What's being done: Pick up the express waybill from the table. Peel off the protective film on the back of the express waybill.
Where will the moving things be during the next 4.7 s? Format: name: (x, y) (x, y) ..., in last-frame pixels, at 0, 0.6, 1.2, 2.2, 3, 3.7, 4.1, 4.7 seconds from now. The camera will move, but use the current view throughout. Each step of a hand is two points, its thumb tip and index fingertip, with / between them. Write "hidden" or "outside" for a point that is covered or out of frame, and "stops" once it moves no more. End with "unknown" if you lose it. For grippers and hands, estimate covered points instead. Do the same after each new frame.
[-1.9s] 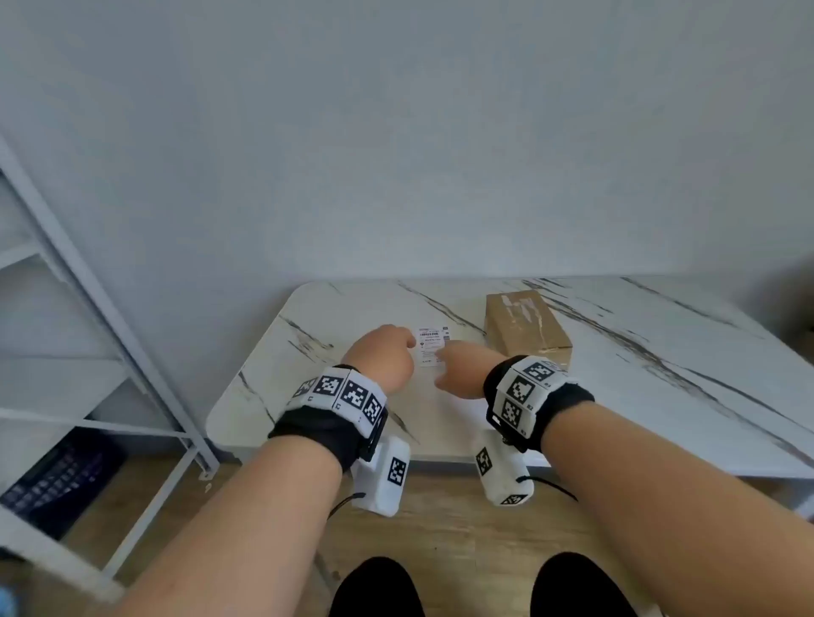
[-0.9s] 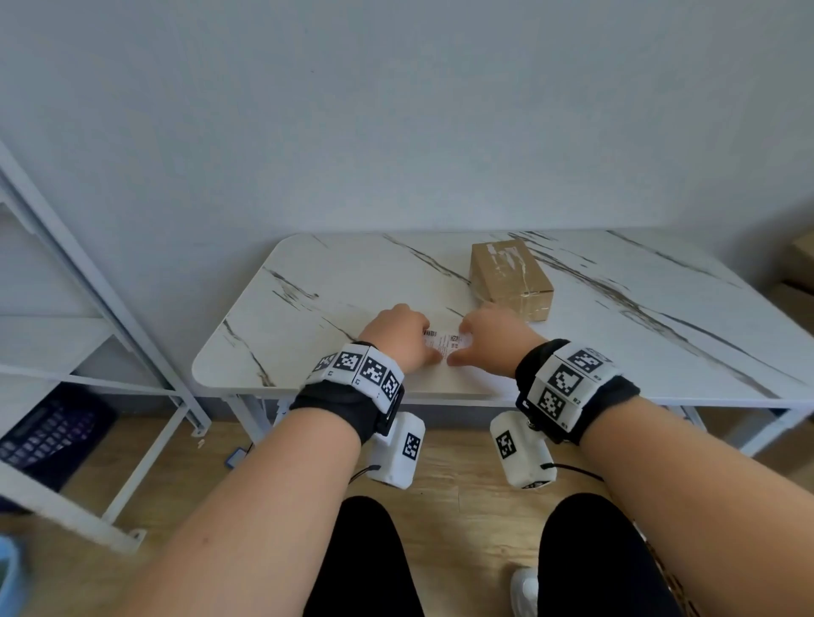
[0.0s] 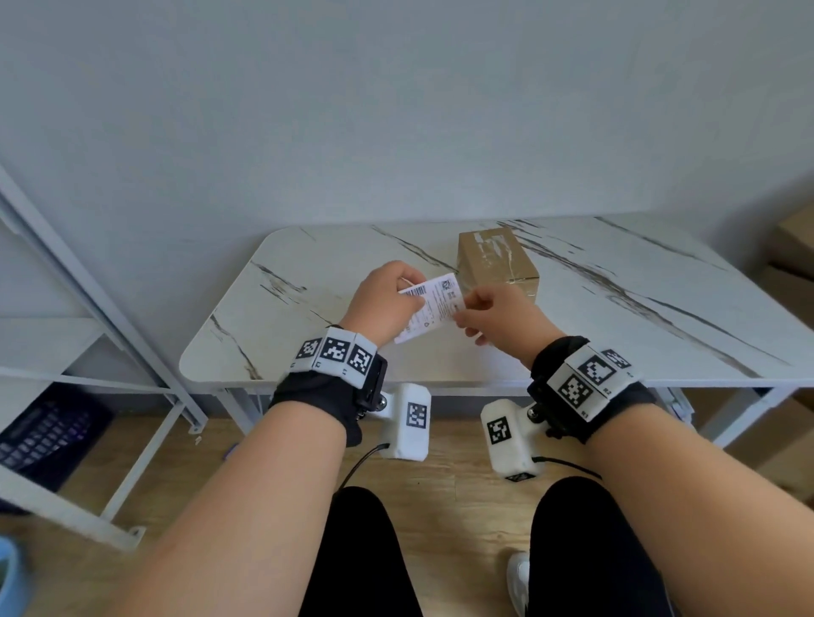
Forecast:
white printed express waybill: (430, 305) (440, 299) (456, 312) (456, 301) (462, 301) (462, 314) (463, 307) (464, 304)
left hand: (419, 294)/(424, 282) (424, 294)/(420, 272) (451, 317)/(459, 315) (458, 325)/(456, 328) (456, 322)/(457, 330) (449, 328)/(448, 333) (459, 321)/(464, 325) (466, 329)/(465, 333)
right hand: (457, 312)/(456, 315) (473, 311)/(467, 319) (463, 325)/(459, 329) (464, 328)/(460, 329) (466, 326)/(465, 332) stops

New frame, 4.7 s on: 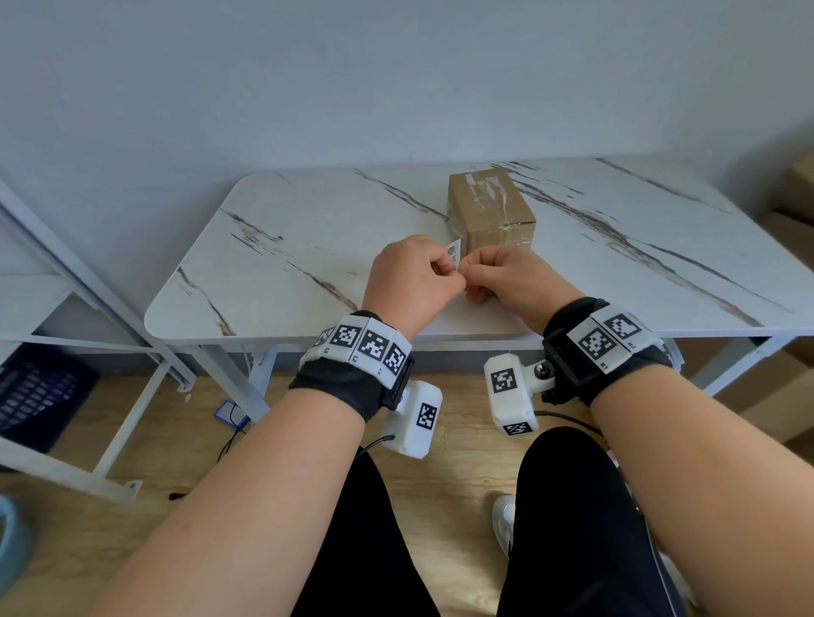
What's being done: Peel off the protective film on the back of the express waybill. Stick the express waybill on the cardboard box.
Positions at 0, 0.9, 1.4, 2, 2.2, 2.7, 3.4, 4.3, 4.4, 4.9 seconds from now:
white printed express waybill: (454, 252) (450, 253) (450, 253) (444, 249) (442, 249) (426, 246) (461, 220) (512, 246) (519, 247) (512, 238)
white backing film: hidden hidden hidden (454, 268) (450, 264) (460, 251) (576, 245) (538, 258) stops
left hand: (456, 278)/(455, 283) (447, 269)/(446, 280) (455, 273)/(453, 280) (437, 257)/(444, 271) (426, 252)/(431, 263) (395, 239)/(394, 247) (421, 213)/(420, 220) (485, 217)/(484, 227) (497, 217)/(493, 226) (488, 208)/(484, 213)
right hand: (460, 276)/(457, 282) (457, 276)/(458, 284) (457, 283)/(454, 285) (463, 273)/(463, 280) (466, 271)/(466, 282) (484, 266)/(492, 277) (623, 256)/(641, 269) (558, 204)/(561, 232) (549, 178)/(551, 233) (536, 202)/(538, 246)

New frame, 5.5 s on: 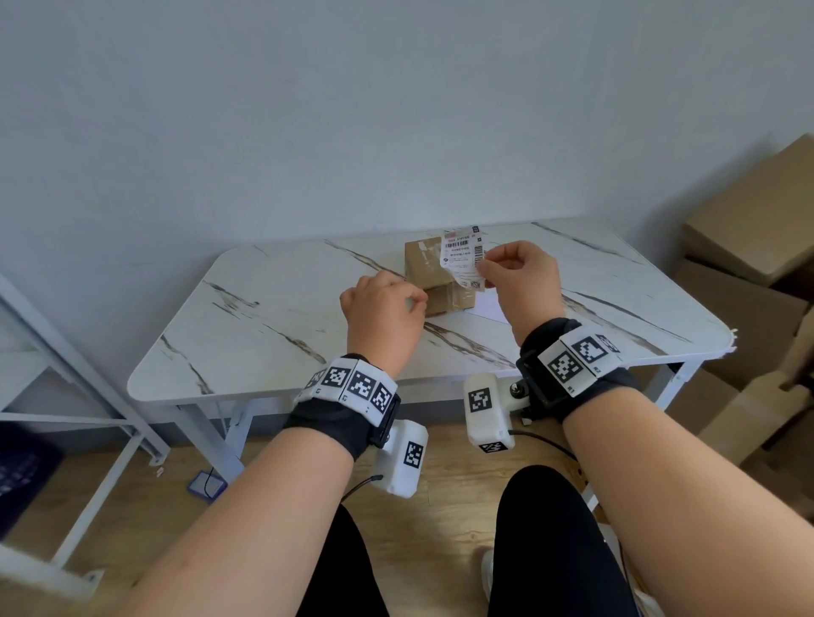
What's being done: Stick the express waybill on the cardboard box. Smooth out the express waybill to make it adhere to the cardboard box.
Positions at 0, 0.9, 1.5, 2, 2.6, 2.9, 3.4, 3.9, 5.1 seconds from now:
white printed express waybill: (463, 257) (451, 252) (453, 239) (430, 254) (401, 254) (403, 256) (405, 267) stops
small taped cardboard box: (436, 276) (436, 276) (439, 272) (415, 292) (408, 308) stops
left hand: (421, 295)/(428, 299) (431, 260)/(436, 273) (412, 260)/(409, 243) (390, 286)/(396, 274) (397, 257)/(387, 285) (393, 270)/(391, 280) (396, 280)/(395, 293) (395, 282)/(393, 296) (394, 284)/(388, 290)
right hand: (481, 264)/(484, 260) (462, 254)/(468, 260) (474, 243)/(474, 256) (446, 263)/(446, 274) (417, 262)/(419, 267) (417, 270)/(419, 266) (423, 281)/(426, 281) (413, 282)/(419, 281) (414, 285)/(424, 281)

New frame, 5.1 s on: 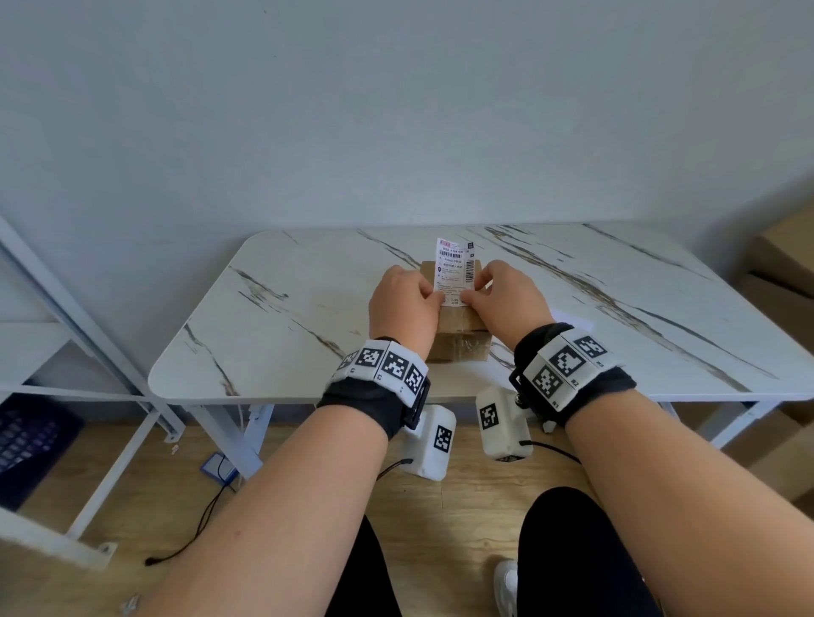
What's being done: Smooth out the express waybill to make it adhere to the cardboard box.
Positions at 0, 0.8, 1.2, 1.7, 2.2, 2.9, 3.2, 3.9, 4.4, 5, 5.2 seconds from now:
left hand: (440, 288)/(432, 294) (436, 286)/(438, 283) (436, 286)/(439, 285) (436, 285)/(438, 287) (432, 285)/(452, 276) (443, 284)/(443, 276) (444, 283)/(446, 262) (442, 284)/(436, 261) (437, 295)/(451, 292) (443, 305)/(440, 299) (437, 307)/(439, 297)
right hand: (463, 291)/(473, 287) (455, 291)/(490, 286) (462, 291)/(494, 281) (458, 295)/(474, 268) (465, 281)/(454, 275) (464, 280)/(454, 265) (466, 280)/(462, 261) (469, 296)/(462, 299) (470, 301)/(460, 298) (490, 312)/(464, 302) (481, 304)/(461, 291)

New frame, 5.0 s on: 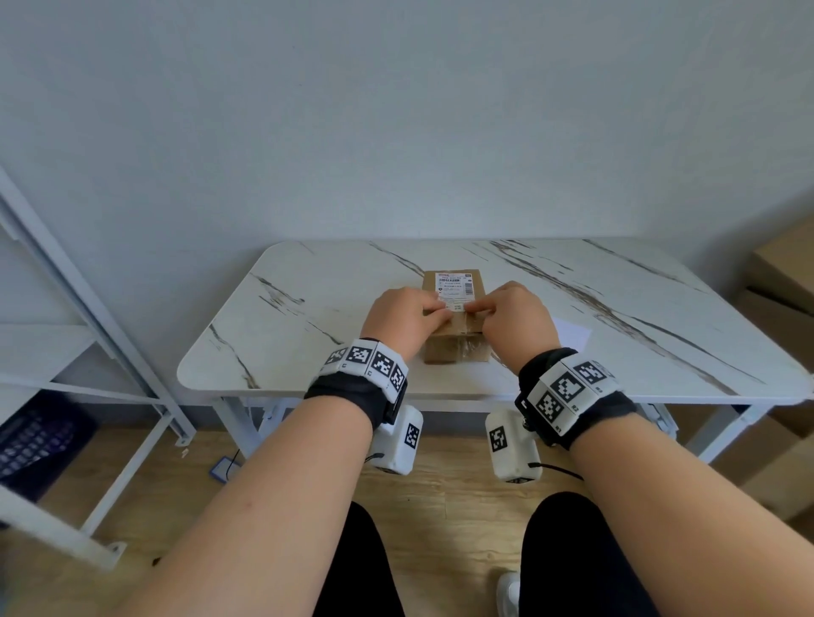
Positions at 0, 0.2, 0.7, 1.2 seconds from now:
left hand: (449, 308)/(446, 304) (443, 310)/(446, 302) (440, 295)/(449, 279) (443, 293)/(427, 282)

